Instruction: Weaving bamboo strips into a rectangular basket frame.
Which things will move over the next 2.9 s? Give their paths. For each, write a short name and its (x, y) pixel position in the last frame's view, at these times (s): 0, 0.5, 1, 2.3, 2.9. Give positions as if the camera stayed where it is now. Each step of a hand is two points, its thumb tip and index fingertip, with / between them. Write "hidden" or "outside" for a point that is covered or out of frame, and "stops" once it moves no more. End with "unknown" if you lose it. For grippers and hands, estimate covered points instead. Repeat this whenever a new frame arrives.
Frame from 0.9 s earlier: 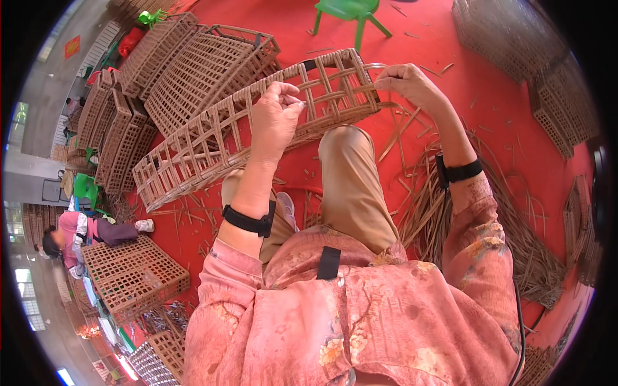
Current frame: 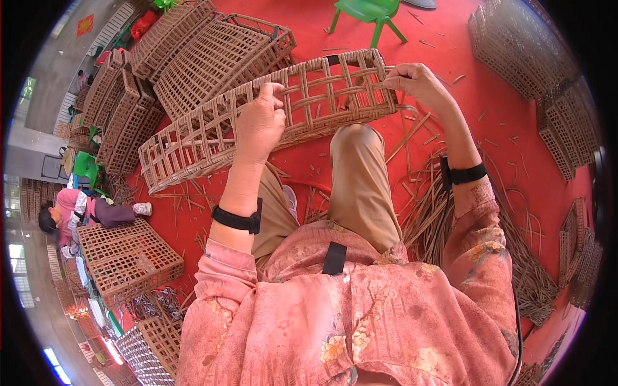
rectangular woven basket frame: (270, 112) (267, 113) (264, 112) (255, 119) (243, 126)
left hand: (276, 109)/(276, 91) (258, 117)/(257, 114) (244, 121)/(243, 112) (221, 138)/(221, 129) (228, 136)/(220, 128)
right hand: (386, 81)/(388, 83) (400, 80)/(400, 84) (390, 78)/(390, 81) (391, 78)/(393, 79) (356, 69)/(356, 58)

